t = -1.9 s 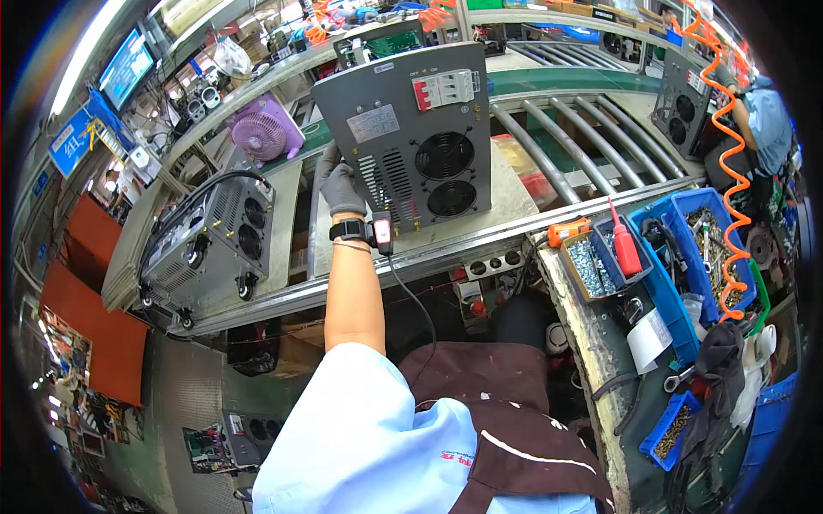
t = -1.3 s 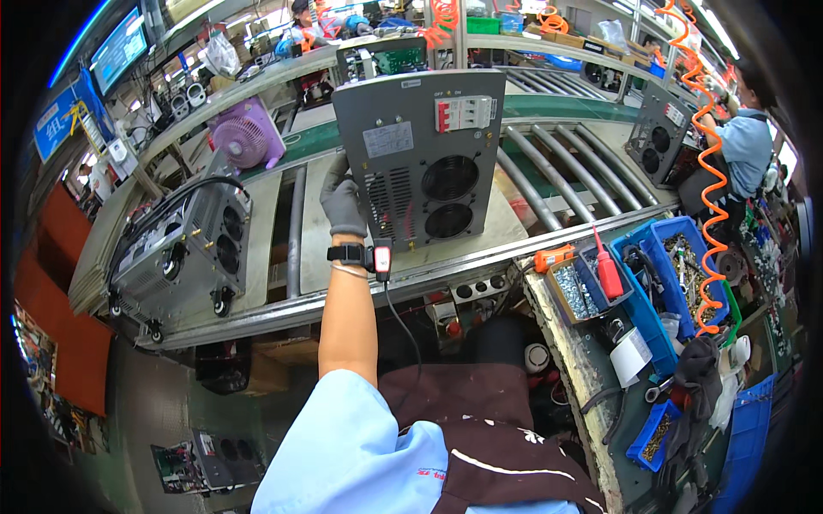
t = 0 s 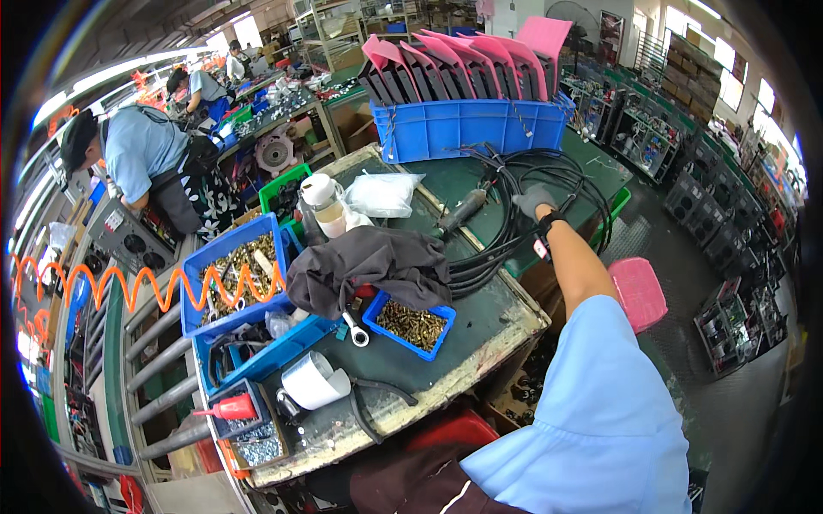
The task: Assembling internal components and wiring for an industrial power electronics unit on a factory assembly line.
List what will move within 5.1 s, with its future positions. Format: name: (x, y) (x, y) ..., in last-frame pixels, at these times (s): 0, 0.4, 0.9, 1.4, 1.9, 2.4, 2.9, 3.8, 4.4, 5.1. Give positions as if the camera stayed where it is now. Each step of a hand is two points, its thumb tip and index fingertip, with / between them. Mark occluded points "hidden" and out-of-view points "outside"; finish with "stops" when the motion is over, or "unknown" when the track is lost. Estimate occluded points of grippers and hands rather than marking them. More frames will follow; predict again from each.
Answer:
black power cable: (521, 212) (510, 174) (508, 148) (483, 0) outside outside outside outside outside outside
dark grey cloth: (366, 267) (366, 267) (366, 267) (366, 267) (366, 267) (366, 267) (345, 254) (524, 192) hidden hidden
pneumatic screwdriver with orange coiled hose: (463, 211) (463, 211) (463, 211) (463, 211) (463, 211) (463, 211) (463, 211) (463, 211) (475, 197) (276, 332)
left hand: outside outside/(317, 510) outside/(307, 507) outside unknown
right hand: (512, 197)/(530, 194) (499, 146)/(513, 151) unknown

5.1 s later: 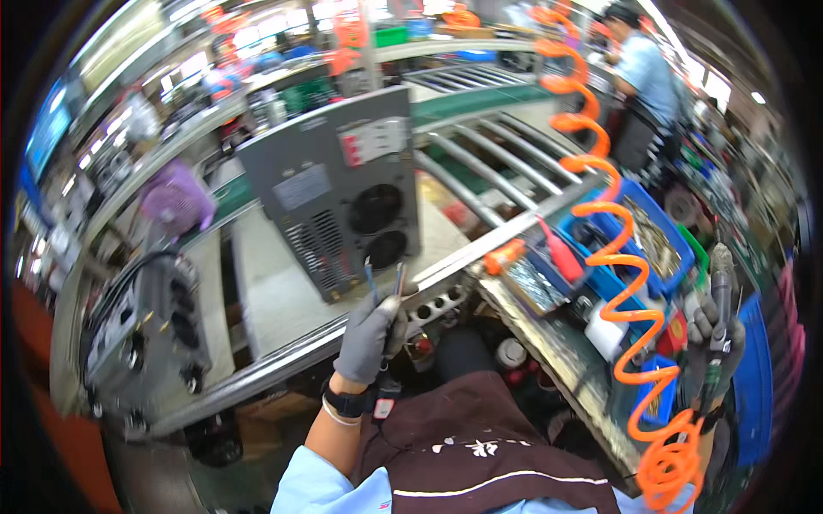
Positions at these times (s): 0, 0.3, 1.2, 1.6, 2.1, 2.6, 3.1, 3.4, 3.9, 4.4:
black power cable: (386, 308) (310, 260) (382, 242) (399, 231) (401, 232) (389, 237) (382, 235) stops
pneumatic screwdriver with orange coiled hose: (720, 302) (543, 206) (475, 197) (475, 189) (473, 185) (476, 167) (473, 162) (473, 161) (471, 162) (477, 169)
left hand: (386, 301)/(403, 295) (319, 249)/(328, 249) (339, 187)/(357, 189) (355, 172)/(374, 175) (356, 168)/(365, 175) (356, 167)/(370, 174) (356, 165)/(367, 176) (357, 163)/(368, 175) (355, 163)/(364, 174) (345, 185)/(350, 187)
right hand: (730, 332)/(715, 306) (569, 244)/(547, 234) (508, 237)/(467, 177) (518, 229)/(476, 169) (511, 225)/(477, 164) (518, 196)/(475, 153) (520, 192)/(467, 145) (522, 188)/(466, 142) (506, 186)/(468, 146) (520, 211)/(470, 147)

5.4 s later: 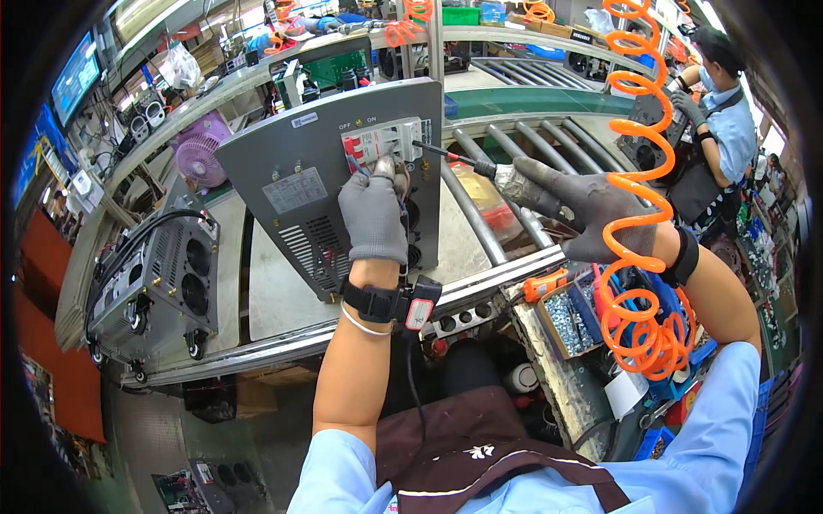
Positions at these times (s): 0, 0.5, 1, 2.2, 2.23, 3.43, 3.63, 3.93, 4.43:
black power cable: (404, 251) (411, 241) (412, 238) (404, 241) (403, 241) (384, 230) (395, 233) stops
left hand: (384, 157)/(393, 157) (376, 154)/(380, 152) (375, 151)/(378, 150) (364, 165)/(377, 165) (350, 169)/(367, 168) (347, 169)/(352, 171) (363, 159)/(373, 168) (365, 154)/(377, 160) (367, 153)/(371, 163)
right hand: (574, 240)/(527, 158) (571, 241)/(522, 163) (573, 232)/(518, 157) (561, 244)/(515, 159) (565, 246)/(518, 157) (549, 239)/(512, 152) (543, 232)/(514, 155) (548, 232)/(512, 155) (556, 238)/(511, 149)

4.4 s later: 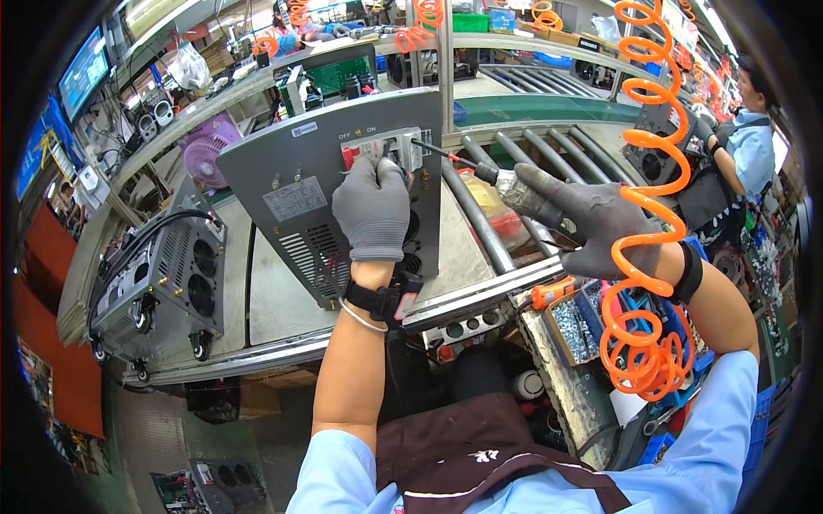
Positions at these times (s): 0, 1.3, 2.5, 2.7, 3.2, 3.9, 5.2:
grey open-chassis power unit: (332, 184) (332, 184) (332, 184) (332, 184) (332, 184) (346, 156) (343, 142)
black power cable: (406, 238) (386, 247) (390, 255) (461, 271) (523, 260) (251, 268) (251, 268)
pneumatic screwdriver with orange coiled hose: (530, 202) (531, 184) (701, 467) (694, 462) hidden hidden hidden
left hand: (385, 159)/(388, 169) (389, 156)/(390, 163) (408, 293)/(401, 267) (501, 362)/(490, 328) (507, 388)/(506, 359) (261, 255)/(275, 250) (313, 113)/(320, 110)
right hand: (568, 247)/(528, 160) (582, 226)/(519, 153) (718, 445)/(721, 445) (702, 448)/(696, 451) unknown

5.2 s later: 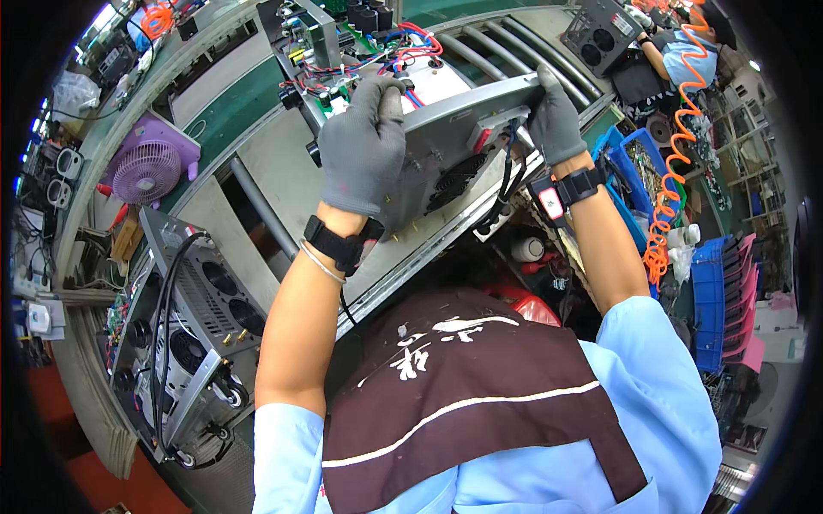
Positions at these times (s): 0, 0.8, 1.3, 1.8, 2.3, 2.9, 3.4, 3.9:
grey open-chassis power unit: (405, 109) (312, 112) (293, 110) (333, 119) stops
black-handled cutting pliers: hidden hidden hidden hidden (608, 279) (590, 279) (475, 170) (453, 164)
left hand: (396, 92)/(400, 86) (172, 173)/(155, 170) (339, 217)/(252, 230) (243, 281)/(227, 273) (289, 213)/(283, 202) (301, 294)/(304, 297) (427, 152)/(435, 157) (425, 158)/(430, 159)
right hand: (544, 69)/(528, 69) (408, 116)/(390, 82) (388, 14)/(381, 7) (459, 51)/(461, 41) (592, 271)/(613, 274) (597, 282)/(579, 272) (471, 190)/(477, 161) (451, 183)/(455, 153)

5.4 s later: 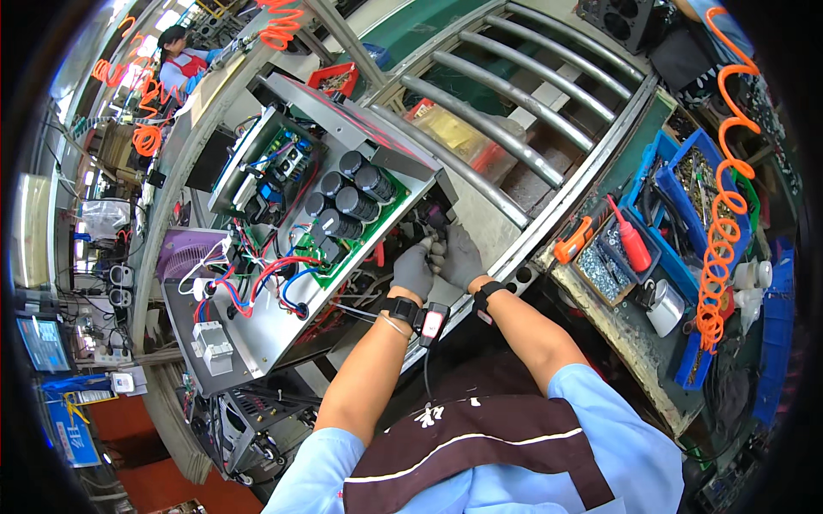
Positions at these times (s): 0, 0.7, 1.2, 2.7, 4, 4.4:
black-handled cutting pliers: (444, 238) (505, 271) (441, 293) (380, 286) (432, 309) (533, 309)
white cable tie tails: (355, 312) (355, 312) (355, 312) (336, 321) (349, 315) (358, 296)
left hand: (428, 240)/(434, 237) (498, 201)/(504, 203) (367, 332)/(378, 324) (353, 316)/(364, 312) (363, 314)/(373, 305) (354, 277)/(362, 279)
right hand: (433, 256)/(444, 230) (494, 283)/(496, 278) (443, 315)/(451, 280) (392, 294)/(380, 274) (439, 324)/(438, 301) (527, 334)/(541, 313)

